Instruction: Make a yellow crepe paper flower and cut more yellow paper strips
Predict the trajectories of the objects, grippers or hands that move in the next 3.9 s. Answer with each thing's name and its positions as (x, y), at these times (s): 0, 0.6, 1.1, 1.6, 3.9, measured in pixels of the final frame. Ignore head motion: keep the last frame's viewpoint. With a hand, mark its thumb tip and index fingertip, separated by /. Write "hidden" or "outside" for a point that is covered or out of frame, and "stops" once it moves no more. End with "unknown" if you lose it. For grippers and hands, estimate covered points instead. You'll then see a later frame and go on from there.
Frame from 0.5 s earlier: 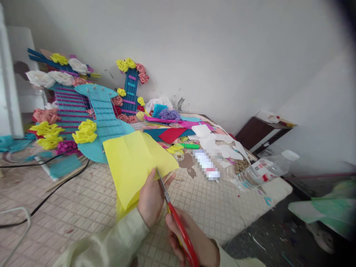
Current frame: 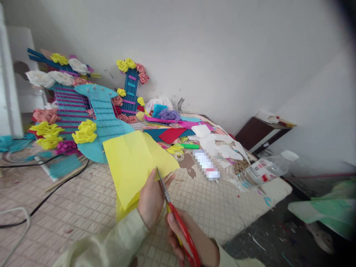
red-handled scissors: (172, 211) (173, 208) (173, 207) (174, 207) (171, 200)
left hand: (158, 170)/(168, 165) (160, 171)/(168, 163) (160, 172)/(171, 167) (160, 171)/(169, 163) (158, 174)/(165, 173)
right hand: (167, 211)/(166, 227) (166, 209)/(164, 222) (165, 208)/(166, 224) (167, 209)/(166, 223) (163, 202)/(165, 217)

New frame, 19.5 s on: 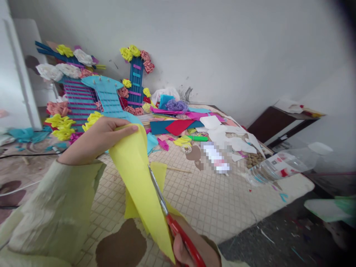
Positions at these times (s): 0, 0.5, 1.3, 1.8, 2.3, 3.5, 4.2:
yellow crepe paper sheet: (140, 182) (139, 182) (137, 182) (137, 181) (138, 173) stops

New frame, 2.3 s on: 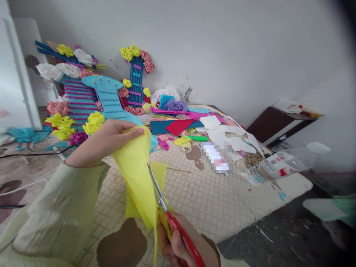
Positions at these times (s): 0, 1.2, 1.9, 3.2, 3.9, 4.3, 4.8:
right hand: (173, 233)/(168, 244) (172, 236)/(164, 241) (170, 229)/(161, 241) (169, 232)/(160, 242) (169, 235)/(158, 243) (165, 230)/(158, 240) (163, 232)/(157, 241)

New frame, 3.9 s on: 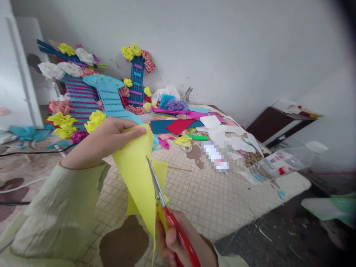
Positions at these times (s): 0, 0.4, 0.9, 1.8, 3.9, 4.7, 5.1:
right hand: (172, 230)/(160, 239) (168, 225)/(160, 235) (166, 227)/(159, 237) (171, 229)/(160, 236) (175, 226)/(160, 232) (168, 230)/(157, 228) unknown

